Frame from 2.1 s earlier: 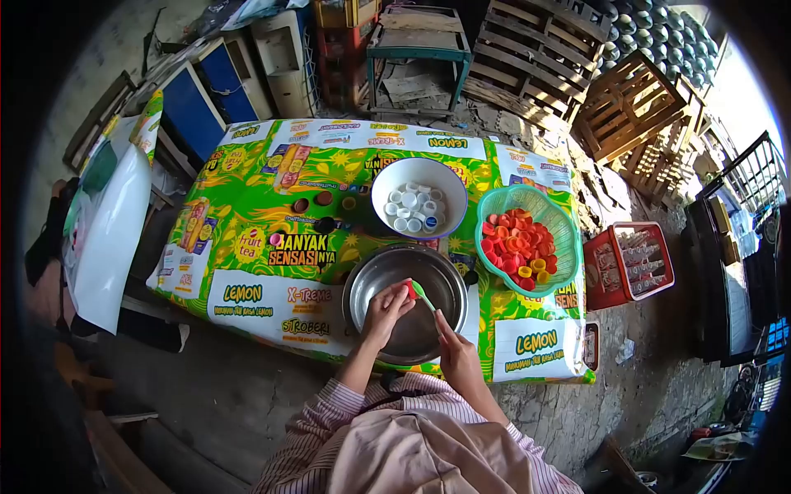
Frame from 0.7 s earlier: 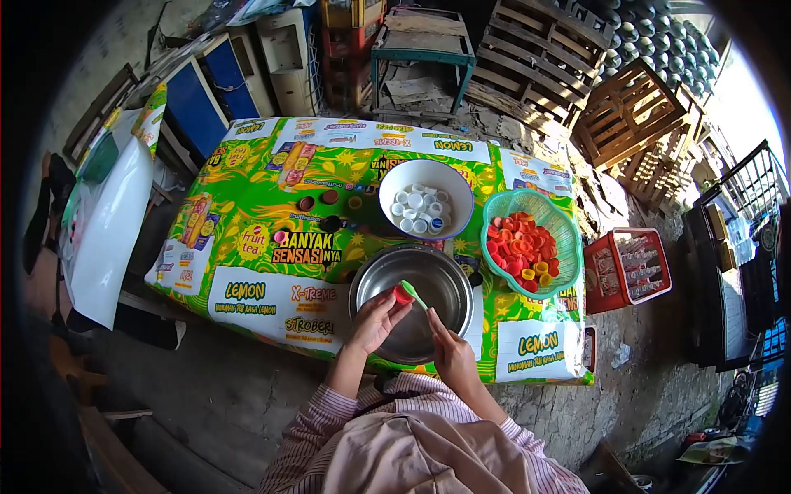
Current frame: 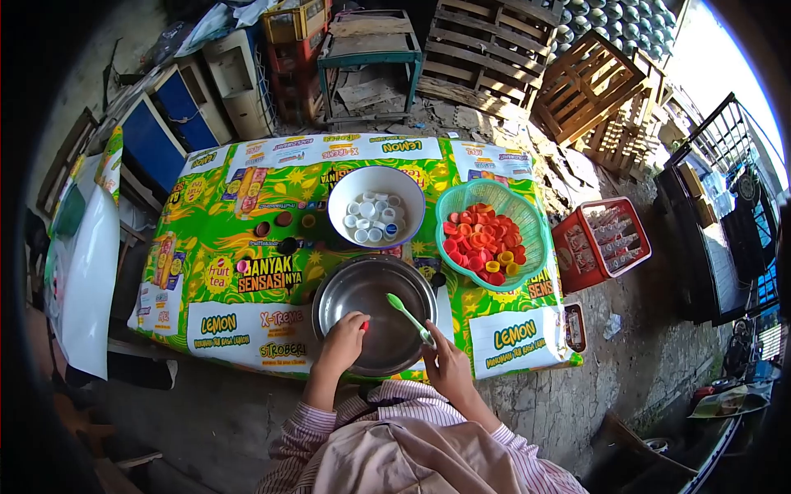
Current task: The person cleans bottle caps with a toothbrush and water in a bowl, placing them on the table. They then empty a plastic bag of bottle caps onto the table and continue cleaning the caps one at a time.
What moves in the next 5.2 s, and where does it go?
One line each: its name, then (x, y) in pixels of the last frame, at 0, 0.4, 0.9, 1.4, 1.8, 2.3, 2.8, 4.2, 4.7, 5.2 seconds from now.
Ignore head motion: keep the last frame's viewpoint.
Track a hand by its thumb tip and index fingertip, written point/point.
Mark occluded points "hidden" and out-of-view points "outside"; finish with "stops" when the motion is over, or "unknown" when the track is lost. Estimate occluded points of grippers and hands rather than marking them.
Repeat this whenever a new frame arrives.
green and white toothbrush: (413, 320) (437, 300) (522, 254) (513, 259) (510, 282) (488, 294) (487, 311) (459, 307) (408, 313) (396, 316)
red bottle cap: (365, 325) (410, 320) (508, 261) hidden hidden hidden hidden hidden hidden hidden
yellow bottle cap: (309, 221) (309, 221) (309, 221) (309, 221) (303, 215) (383, 300) (375, 305) (370, 299) (372, 299) (375, 304)
left hand: (363, 332)/(368, 316) (410, 330)/(404, 301) (344, 285)/(328, 261) (305, 239)/(299, 225) (306, 220)/(302, 215) (385, 311)/(380, 293) (374, 315)/(380, 299) (365, 299)/(366, 297) (362, 300)/(373, 298) (361, 301)/(373, 295)
right hand: (428, 350)/(433, 321) (424, 322)/(417, 325) (514, 264)/(519, 275) (503, 283)/(516, 269) (501, 307)/(514, 296) (483, 318)/(493, 303) (479, 336)/(489, 323) (457, 337)/(467, 315) (427, 346)/(420, 315) (414, 351)/(409, 317)

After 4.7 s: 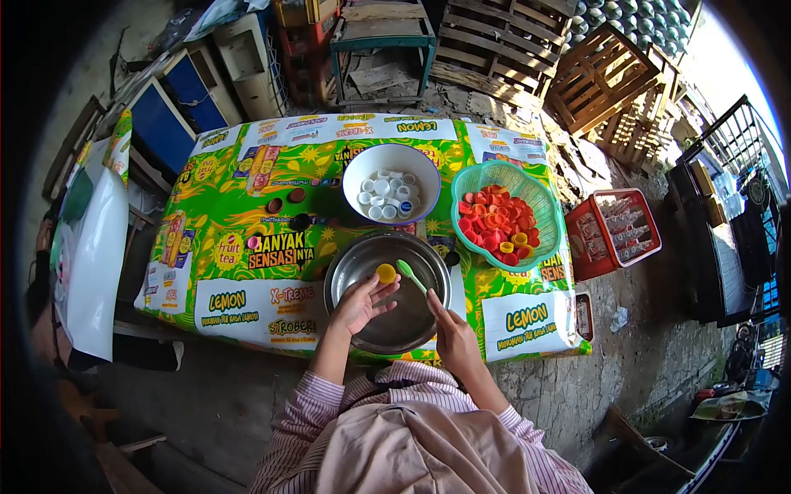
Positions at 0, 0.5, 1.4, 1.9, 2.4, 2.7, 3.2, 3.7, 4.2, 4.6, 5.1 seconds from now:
green and white toothbrush: (423, 289) (411, 292) (420, 291) (424, 290) (428, 287) (418, 292) (423, 287) (422, 255) (540, 218) (546, 241) (504, 260)
yellow bottle cap: (386, 274) (388, 280) (396, 283) (388, 284) (390, 284) (387, 286) (383, 283) (400, 287) (528, 232) hidden hidden
left hand: (376, 275)/(387, 274) (375, 277)/(387, 270) (396, 289)/(395, 278) (395, 291)/(391, 281) (396, 293)/(393, 285) (392, 293)/(388, 284) (387, 292)/(382, 283) (399, 298)/(398, 289) (337, 293)/(324, 270) (251, 252)/(242, 243) (322, 283)/(330, 265)
right hand: (440, 323)/(435, 290) (428, 328)/(424, 293) (442, 322)/(436, 290) (442, 326)/(434, 296) (451, 322)/(441, 293) (445, 327)/(432, 300) (440, 322)/(431, 293) (405, 296)/(413, 278) (524, 232)/(533, 226) (530, 265)/(554, 240) (489, 287)/(499, 291)

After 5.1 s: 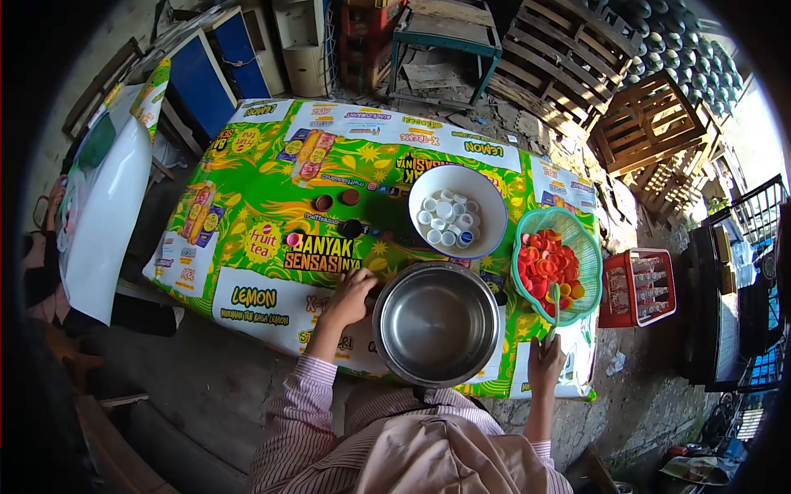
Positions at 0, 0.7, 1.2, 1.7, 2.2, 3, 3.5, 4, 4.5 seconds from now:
green and white toothbrush: (555, 316) (524, 301) (368, 204) (490, 203) (526, 281) (497, 294) (495, 310) (502, 310) (409, 301)
black bottle cap: (501, 299) (510, 311) (380, 240) (362, 244) stops
black bottle cap: (372, 283) (359, 275) (344, 251) hidden hidden (344, 251) stops
brown bottle cap: hidden hidden hidden (397, 256) (390, 248) (332, 265) stops
dark brown bottle cap: (323, 203) (323, 203) (323, 203) (323, 203) (323, 203) (323, 203) (324, 201) (322, 212) (320, 227)
brown bottle cap: (350, 196) (350, 196) (350, 196) (350, 196) (350, 196) (350, 196) (350, 196) (361, 222) (341, 226)
left hand: (366, 301)/(378, 284) (363, 281)/(362, 262) (351, 258)/(341, 233) (355, 261)/(348, 235) (392, 262)/(389, 233) (342, 279)/(316, 247) (334, 214)/(324, 194) (370, 237)/(362, 215) (232, 359)/(208, 356)
right hand: (536, 339)/(544, 344) (505, 315)/(515, 305) (372, 248)/(382, 230) (459, 236)/(465, 234) (503, 288)/(509, 284) (477, 318)/(484, 314) (478, 327)/(486, 326) (491, 327)/(498, 325) (399, 334)/(407, 325)

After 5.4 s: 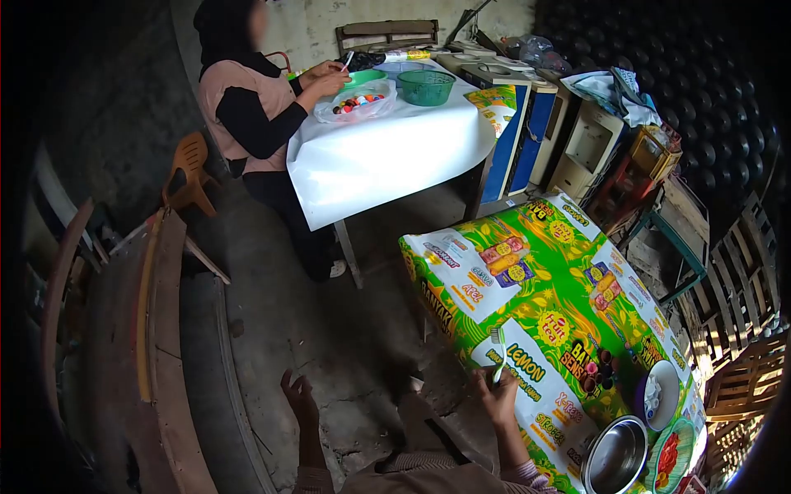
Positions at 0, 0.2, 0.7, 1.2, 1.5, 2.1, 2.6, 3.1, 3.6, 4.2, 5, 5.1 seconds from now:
green and white toothbrush: (502, 358) (493, 286) (425, 126) (391, 82) (406, 42) (584, 140) (605, 332) (573, 362) (589, 298) (579, 300) (602, 278) (597, 271)
plastic bag of bottle caps: (356, 103) (356, 103) (356, 103) (357, 106) (358, 76) (509, 162) (556, 282) (540, 289) (547, 293) (552, 298) (560, 319) (563, 316)
left hand: (301, 378)/(286, 370) (306, 300)/(295, 292) (316, 132)/(317, 134) (323, 111)/(322, 115) (321, 71)/(323, 66) (469, 138)/(486, 132) (510, 263)/(517, 255) (459, 277)/(465, 259) (525, 303)/(521, 297) (516, 309)/(533, 251) (541, 308)/(540, 282) (542, 304)/(540, 278)
right hand: (476, 374)/(478, 375) (460, 305)/(466, 305) (412, 141)/(414, 135) (379, 94)/(385, 95) (389, 54)/(387, 52) (560, 156)/(555, 154) (574, 331)/(588, 335) (554, 344)/(555, 343) (585, 316)/(591, 305) (579, 331)/(596, 295) (590, 296)/(597, 297) (591, 289)/(593, 287)

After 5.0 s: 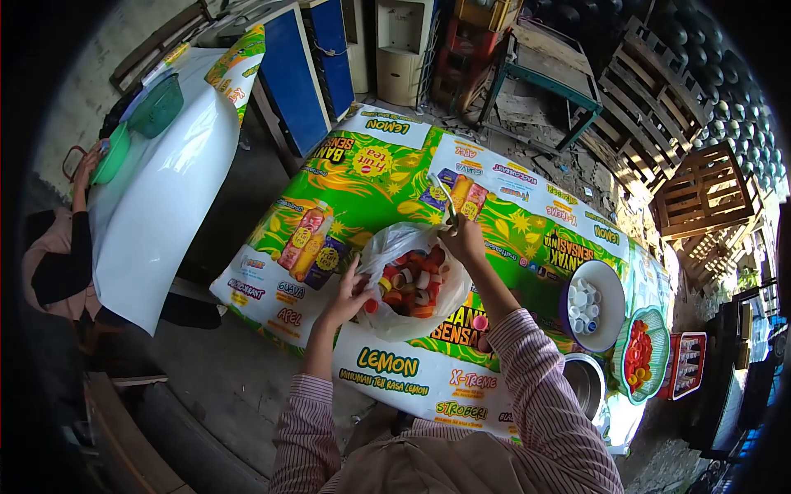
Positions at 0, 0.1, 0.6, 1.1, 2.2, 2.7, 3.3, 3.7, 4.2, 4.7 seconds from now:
green and white toothbrush: (446, 200) (430, 200) (388, 257) (405, 244) (449, 332) (416, 276) (492, 286) (553, 357) (422, 301) (414, 270)
left hand: (372, 291)/(359, 256) (372, 285)/(357, 251) (368, 308)/(346, 266) (383, 294)/(357, 278) (382, 329)/(369, 302) (366, 312)/(356, 295) (412, 314)/(411, 293) (412, 311)/(411, 281) (404, 292)/(410, 276) (398, 292)/(397, 287)
right hand: (439, 233)/(451, 226) (430, 230)/(435, 222) (410, 285)/(408, 272) (412, 277)/(417, 262) (458, 360)/(461, 351) (433, 294)/(434, 292) (479, 323)/(491, 310) (536, 388)/(549, 380) (435, 325)/(436, 315) (414, 297)/(429, 295)

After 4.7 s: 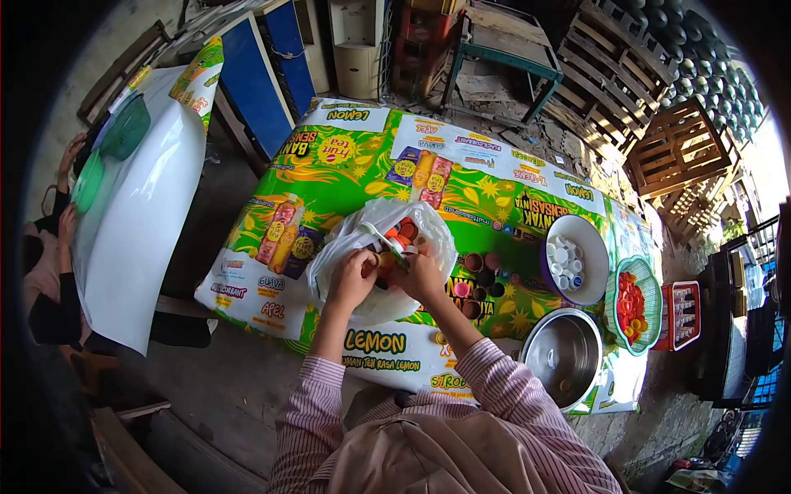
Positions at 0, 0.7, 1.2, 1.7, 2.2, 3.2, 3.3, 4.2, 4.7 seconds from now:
green and white toothbrush: (387, 245) (556, 321) (615, 379) (639, 379) (644, 373) (644, 384) (644, 385) (624, 374) (619, 375)
yellow bottle cap: (440, 337) (444, 338) (488, 334) (573, 351) (552, 364) (546, 395) stops
yellow bottle cap: hidden hidden (479, 323) (570, 338) (588, 345) hidden hidden (579, 344) (565, 343)
left hand: (374, 269)/(372, 263) (445, 350)/(440, 338) (487, 345)/(483, 332) (572, 361)/(580, 346) (558, 372)/(562, 364) (562, 348)/(567, 334) (562, 348)/(566, 334) (576, 350)/(578, 335) (559, 349)/(566, 337)
right hand: (391, 271)/(406, 268) (545, 349)/(553, 339) (595, 391)/(619, 378) (620, 400)/(641, 386) (634, 393)/(648, 377) unknown

